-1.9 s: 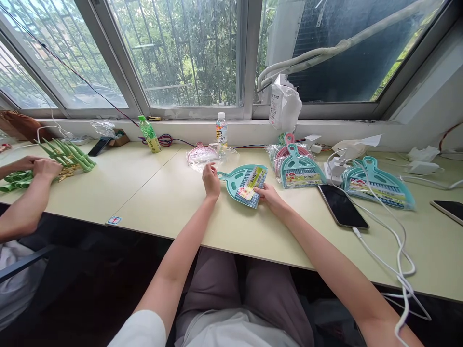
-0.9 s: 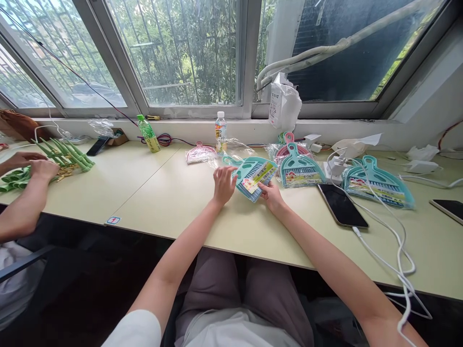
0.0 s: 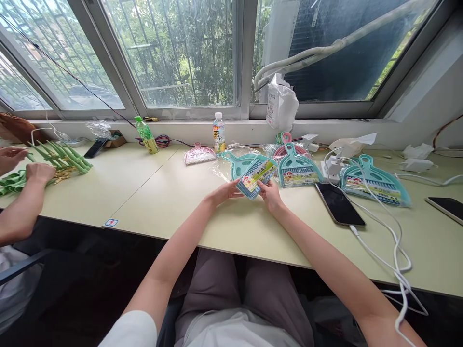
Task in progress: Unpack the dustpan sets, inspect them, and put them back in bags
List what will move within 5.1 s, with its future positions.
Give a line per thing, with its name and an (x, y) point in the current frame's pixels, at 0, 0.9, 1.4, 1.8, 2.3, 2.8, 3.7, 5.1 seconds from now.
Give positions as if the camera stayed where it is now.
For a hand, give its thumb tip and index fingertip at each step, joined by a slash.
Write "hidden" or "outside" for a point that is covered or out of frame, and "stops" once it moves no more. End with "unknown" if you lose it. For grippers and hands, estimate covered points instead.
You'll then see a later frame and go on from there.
clear plastic bag: (237, 164) (245, 166) (245, 165) (249, 168) (250, 169) (250, 169) (251, 173) (252, 176)
left hand: (242, 180)/(248, 184) (245, 184)/(252, 187) (250, 188)/(246, 169) (248, 184)/(239, 172) (242, 174)/(246, 176) (253, 188)/(246, 176) (238, 175)/(244, 178) (239, 177)/(244, 178)

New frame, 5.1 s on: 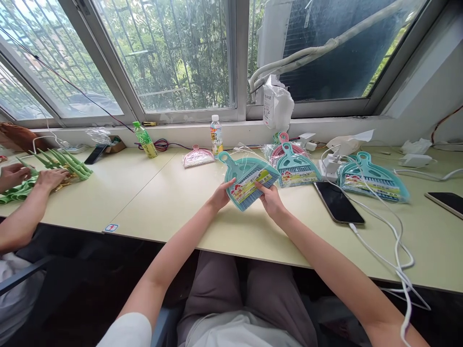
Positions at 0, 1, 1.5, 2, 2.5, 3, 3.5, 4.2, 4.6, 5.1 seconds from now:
teal dustpan and brush set: (249, 180) (261, 172) (264, 170) (251, 176) (245, 171) (253, 172) (244, 169) (248, 168) (251, 170) (252, 170)
clear plastic bag: (249, 177) (260, 172) (261, 172) (249, 176) (242, 171) (250, 173) (242, 169) (247, 168) (250, 170) (250, 171)
left hand: (236, 178)/(241, 179) (250, 186)/(252, 180) (247, 182)/(252, 181) (243, 186)/(243, 181) (238, 182)/(239, 179) (242, 185)/(243, 181) (235, 180)/(235, 177) (237, 181)/(238, 179) stops
right hand: (254, 181)/(257, 179) (265, 176)/(269, 174) (267, 175)/(271, 172) (259, 178)/(256, 180) (253, 180)/(250, 183) (255, 181)/(262, 186) (257, 176)/(258, 178) (259, 176)/(265, 175) (269, 176)/(273, 172) (267, 173)/(273, 169)

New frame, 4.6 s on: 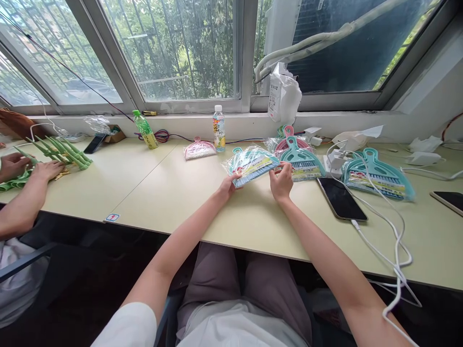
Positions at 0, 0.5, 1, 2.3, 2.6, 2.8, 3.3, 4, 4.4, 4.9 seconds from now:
teal dustpan and brush set: (254, 164) (254, 164) (256, 165) (247, 169) (248, 169) (251, 169) (252, 169) (251, 169) (251, 168) (243, 165)
clear plastic bag: (252, 164) (253, 164) (254, 165) (247, 169) (248, 170) (251, 170) (252, 170) (251, 171) (251, 170) (243, 166)
left hand: (241, 176)/(242, 173) (241, 176)/(242, 174) (242, 176)/(243, 174) (234, 170)/(238, 170) (236, 167)/(239, 168) (241, 174)/(242, 169) (248, 179)/(229, 166) (246, 181)/(240, 173) (244, 181)/(239, 173) (237, 177)/(234, 172)
right hand: (272, 170)/(276, 166) (270, 167)/(277, 163) (276, 164)/(274, 167) (271, 170)/(270, 167) (273, 172)/(272, 167) (276, 171)/(275, 166) (277, 168)/(277, 166) (275, 170)/(276, 167) (275, 170)/(274, 167) (264, 177)/(265, 163)

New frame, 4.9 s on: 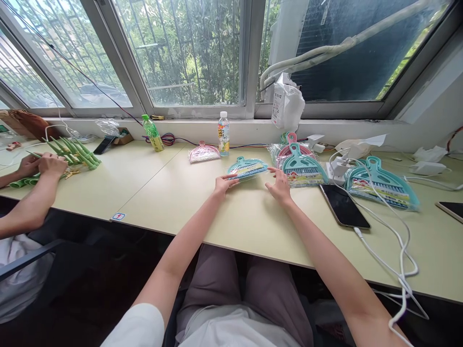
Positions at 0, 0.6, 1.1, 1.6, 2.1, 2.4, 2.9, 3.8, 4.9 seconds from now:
left hand: (241, 181)/(238, 176) (243, 183)/(242, 178) (244, 185)/(242, 178) (245, 183)/(235, 172) (246, 183)/(240, 177) (249, 179)/(245, 169) (244, 175)/(244, 174) (240, 178)/(238, 180) (238, 180)/(233, 175)
right hand: (267, 181)/(269, 168) (264, 180)/(268, 171) (264, 178)/(267, 173) (266, 177)/(268, 177) (269, 175)/(270, 176) (273, 172)/(273, 177) (270, 173)/(270, 181) (263, 179)/(267, 180) (264, 182)/(271, 171)

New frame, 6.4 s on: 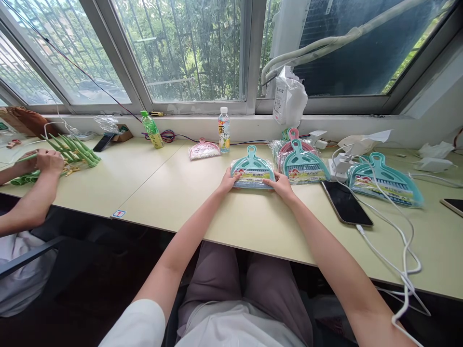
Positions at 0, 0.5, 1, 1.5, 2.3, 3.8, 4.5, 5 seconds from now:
teal dustpan and brush set: (252, 171) (252, 171) (252, 171) (252, 171) (253, 172) (258, 162) stops
clear plastic bag: (252, 173) (252, 173) (252, 173) (252, 173) (253, 173) (258, 163) stops
left hand: (244, 172)/(238, 167) (244, 172)/(238, 167) (244, 172)/(239, 169) (243, 174)/(239, 169) (242, 174)/(228, 166) (259, 169)/(259, 165) (228, 158)/(221, 145) (208, 162)/(204, 154)
right hand: (261, 180)/(265, 173) (261, 179)/(270, 168) (264, 179)/(273, 166) (264, 179)/(272, 166) (266, 177)/(275, 166) (272, 176)/(266, 168) (272, 177)/(264, 171) (271, 178)/(264, 173)

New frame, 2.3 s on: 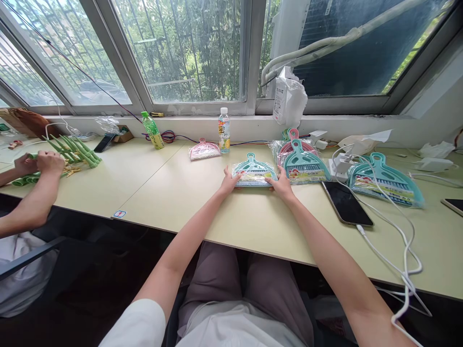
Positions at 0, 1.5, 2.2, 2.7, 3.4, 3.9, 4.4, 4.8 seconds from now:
teal dustpan and brush set: (253, 173) (258, 162) stops
clear plastic bag: (253, 173) (258, 163) stops
bagged pink dustpan set: (204, 149) (204, 149) (204, 149) (204, 149) (204, 149) (206, 164) (212, 178) (232, 183)
left hand: (242, 174)/(228, 166) (259, 169)/(259, 166) (228, 159)/(221, 145) (209, 162)/(204, 154) (221, 158)/(217, 152) (217, 171)/(216, 170) (204, 171)/(192, 165) (216, 160)/(215, 161)
right hand: (266, 177)/(276, 167) (272, 177)/(266, 168) (273, 177)/(265, 171) (271, 178)/(264, 173) (266, 180)/(258, 177) (262, 183)/(254, 180) (260, 186)/(251, 183) (251, 182)/(248, 171)

